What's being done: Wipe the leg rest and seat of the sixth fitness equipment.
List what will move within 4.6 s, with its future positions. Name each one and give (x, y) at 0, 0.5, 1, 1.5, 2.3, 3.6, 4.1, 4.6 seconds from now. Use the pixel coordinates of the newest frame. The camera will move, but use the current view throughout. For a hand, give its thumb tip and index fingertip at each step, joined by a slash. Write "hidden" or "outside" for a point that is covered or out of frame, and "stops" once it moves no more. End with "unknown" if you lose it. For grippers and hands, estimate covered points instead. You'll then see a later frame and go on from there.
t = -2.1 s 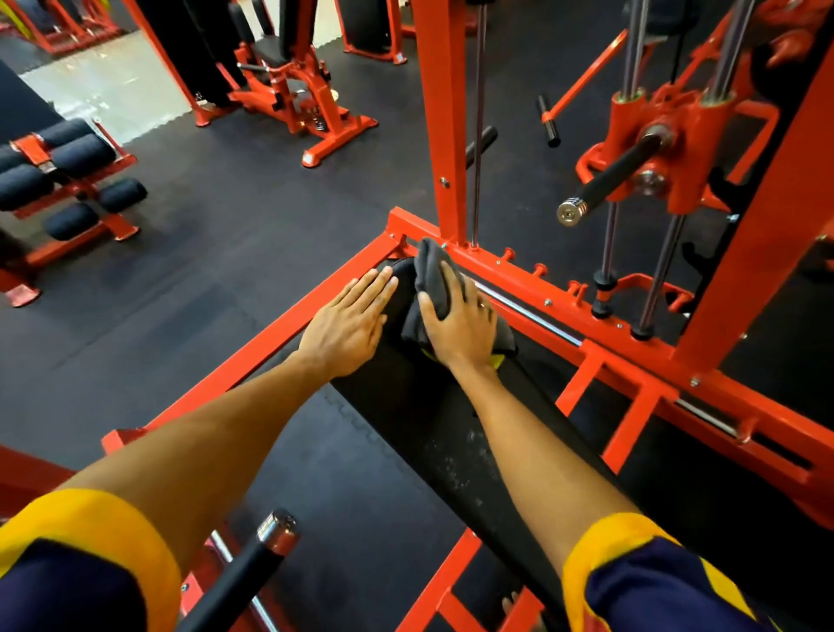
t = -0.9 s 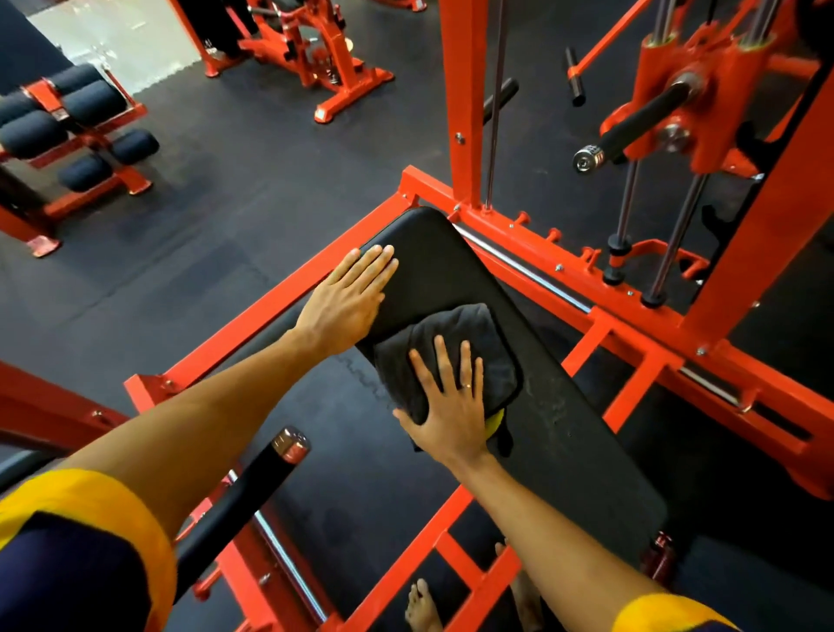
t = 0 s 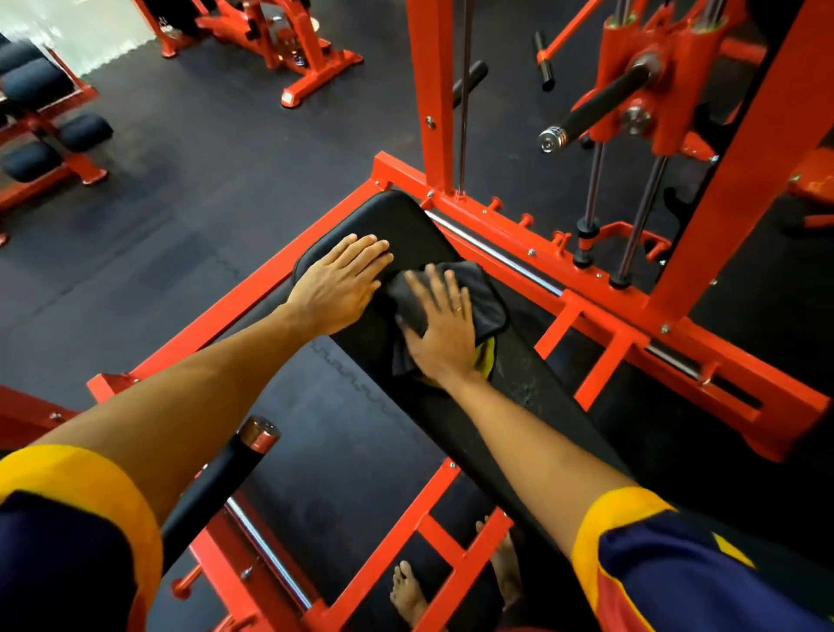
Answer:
gray and yellow cleaning cloth: (450, 317) (455, 325) (513, 350) (519, 355) (502, 345) (483, 426) (523, 423) (550, 411)
left hand: (378, 282)/(383, 254) (375, 288)/(384, 252) (433, 304)/(442, 268) (440, 305)/(447, 265) (439, 304)/(445, 265) (436, 331)/(446, 292) (434, 332)/(445, 293) (439, 345)/(460, 311)
right hand: (401, 316)/(414, 273) (409, 318)/(422, 281) (484, 317)/(509, 305) (508, 304)/(513, 308) (461, 319)/(489, 303) (435, 447)/(450, 409) (485, 412)/(520, 384) (525, 383)/(551, 372)

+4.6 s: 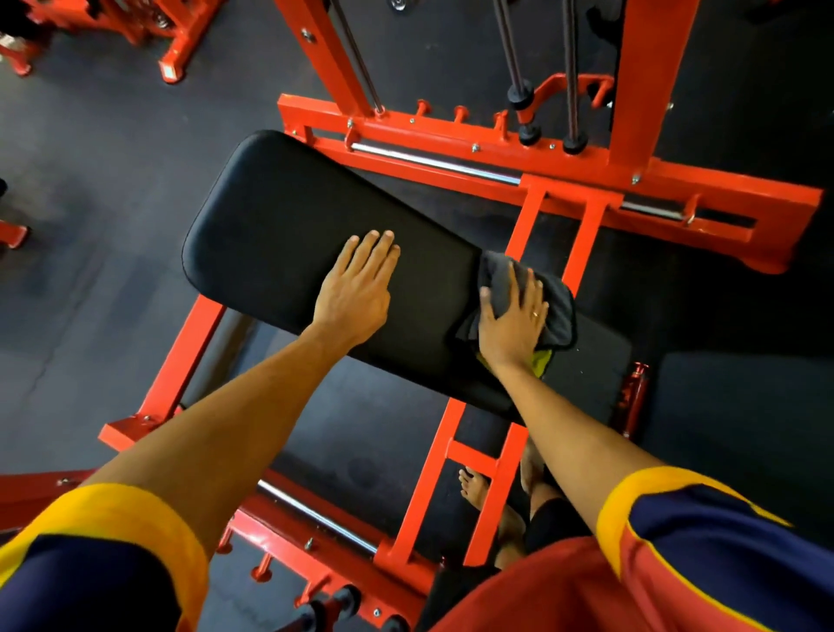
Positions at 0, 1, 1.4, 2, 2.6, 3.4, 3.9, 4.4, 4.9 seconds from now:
gray and yellow cleaning cloth: (520, 310) (510, 278) (512, 278) (510, 323) (500, 353) (516, 370) (569, 386) (571, 365) (582, 337)
left hand: (378, 285)/(388, 241) (454, 288)/(446, 241) (454, 289)/(449, 240) (454, 288)/(447, 241) (445, 322)/(448, 278) (445, 320)/(448, 279) (451, 324)/(455, 288) (494, 326)/(508, 287) (528, 314)/(531, 279)
right hand: (485, 291)/(511, 269) (478, 238)/(487, 246) (476, 236)/(488, 241) (467, 323)/(488, 294) (444, 397)/(480, 340) (457, 407)/(484, 355) (533, 369)/(565, 348) (544, 341)/(572, 325) (558, 303)/(578, 294)

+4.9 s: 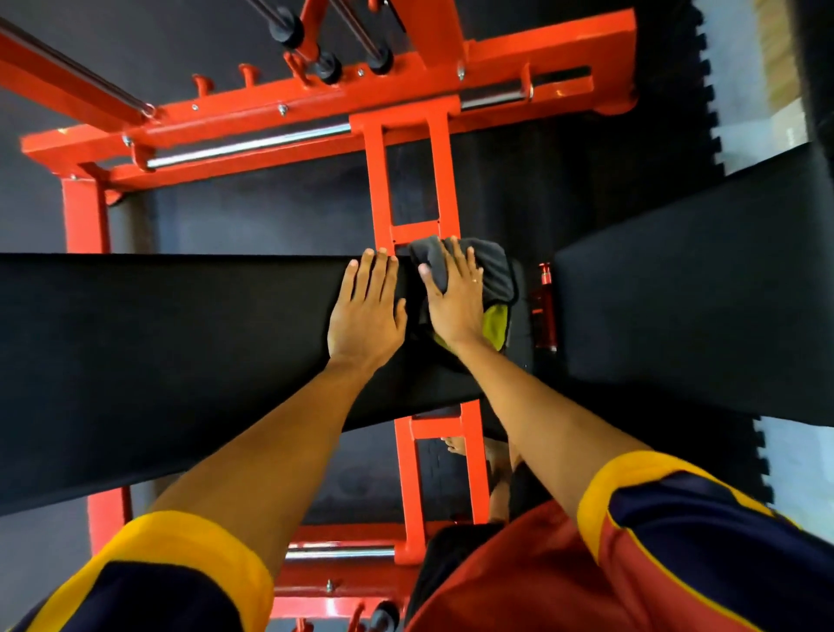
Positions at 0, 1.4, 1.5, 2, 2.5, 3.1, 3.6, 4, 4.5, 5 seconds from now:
gray and yellow cleaning cloth: (465, 289) (475, 272) (473, 277) (468, 315) (482, 345) (525, 351) (527, 343) (520, 319) (515, 281) (505, 267)
left hand: (397, 298)/(383, 257) (399, 297)/(384, 255) (399, 298)/(384, 256) (398, 297)/(384, 255) (421, 335)/(408, 293) (431, 330)/(416, 290) (442, 310)/(433, 273) (443, 310)/(435, 272) (459, 297)/(452, 256) (464, 292)/(453, 253)
right hand: (424, 267)/(442, 244) (432, 243)/(445, 239) (425, 265)/(445, 241) (427, 334)/(439, 295) (440, 366)/(457, 331) (485, 353)/(516, 335) (502, 338)/(524, 322) (494, 312)/(516, 283) (478, 280)/(486, 254) (471, 248)/(480, 247)

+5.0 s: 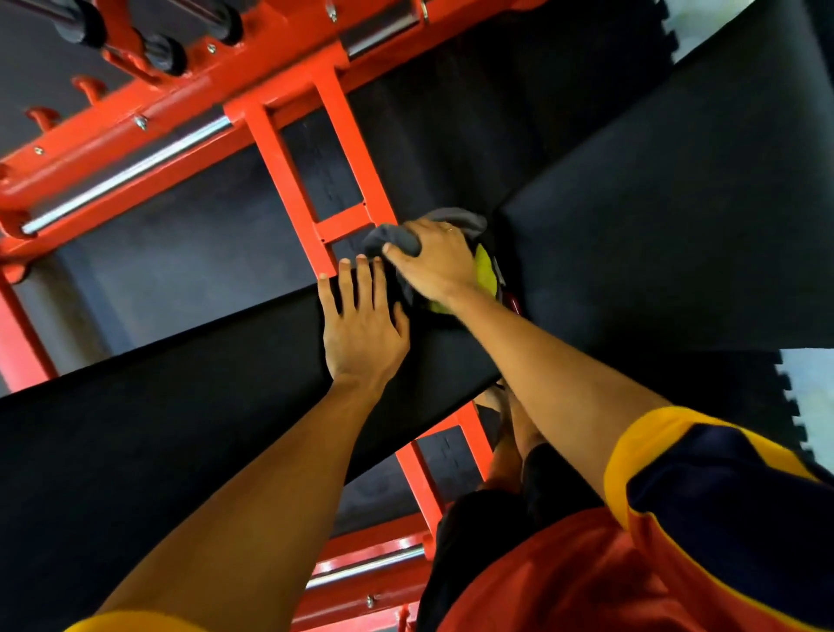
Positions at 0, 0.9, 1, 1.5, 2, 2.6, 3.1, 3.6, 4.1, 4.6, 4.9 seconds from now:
gray and yellow cleaning cloth: (437, 254) (453, 250) (455, 252) (478, 295) (489, 320) (498, 333) (492, 340) (492, 346) (549, 368) (677, 394) outside
left hand: (393, 303)/(367, 260) (394, 302)/(367, 260) (394, 301)/(367, 259) (399, 322)/(378, 276) (430, 369)/(415, 321) (429, 367)/(416, 319) (430, 367)/(417, 319) (431, 366)/(416, 318) (477, 356)/(459, 350) (646, 406)/(647, 385) (774, 421)/(824, 424)
right hand: (388, 245)/(401, 238) (436, 246)/(464, 225) (439, 244)/(465, 225) (464, 287)/(492, 269) (477, 320)/(506, 306) (494, 330)/(510, 326) (486, 338)/(510, 328) (481, 352)/(509, 334) (537, 375)/(554, 350) (707, 395)/(692, 381) outside

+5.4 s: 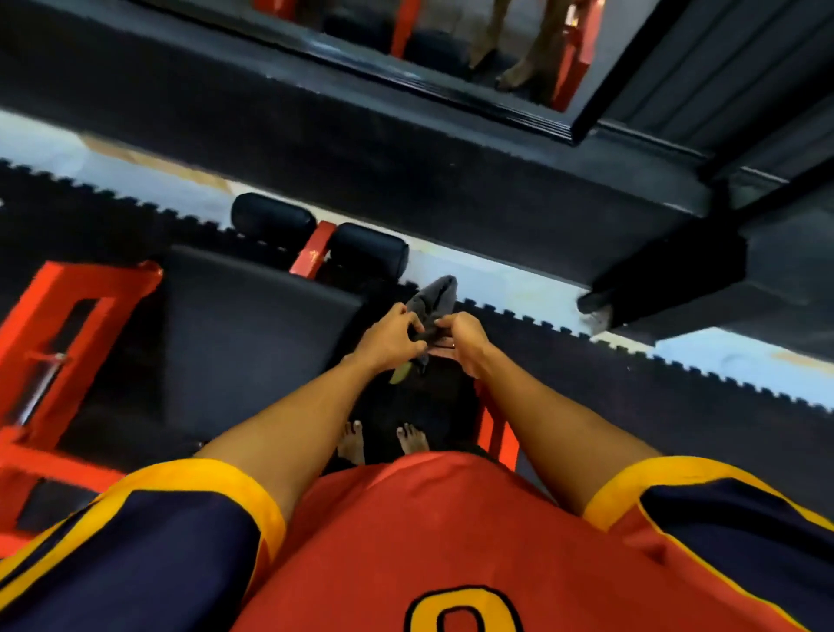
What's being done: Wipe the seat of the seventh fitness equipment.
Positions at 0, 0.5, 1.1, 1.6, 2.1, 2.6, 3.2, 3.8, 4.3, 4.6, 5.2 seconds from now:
gray and yellow cleaning cloth: (427, 317) (520, 319) (732, 319) outside outside outside outside hidden hidden hidden hidden
left hand: (428, 349)/(420, 335) (515, 306)/(520, 294) (761, 276)/(767, 274) outside outside outside outside unknown
right hand: (439, 325)/(431, 327) (559, 342)/(566, 317) (772, 366)/(792, 367) outside outside outside outside unknown

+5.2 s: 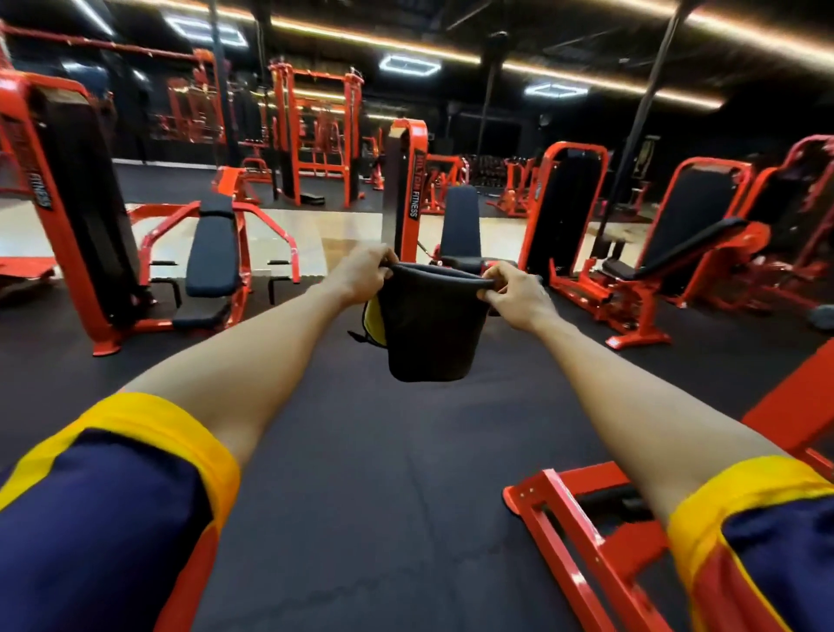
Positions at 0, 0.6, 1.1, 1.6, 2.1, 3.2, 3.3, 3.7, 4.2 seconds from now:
gray and yellow cleaning cloth: (430, 322) (464, 256) (517, 243) (550, 234) (607, 233) (741, 238) (753, 241) (810, 246) outside
left hand: (385, 269)/(394, 265) (443, 219)/(453, 217) (503, 213)/(510, 211) (541, 209)/(543, 205) (600, 208)/(605, 204) (741, 218)/(745, 214) (752, 220)/(757, 217) (805, 228)/(810, 225) outside
right hand: (479, 294)/(482, 284) (499, 245)/(505, 238) (547, 233)/(552, 230) (575, 225)/(579, 223) (633, 224)/(637, 221) (769, 233)/(774, 231) (781, 235)/(784, 232) outside outside

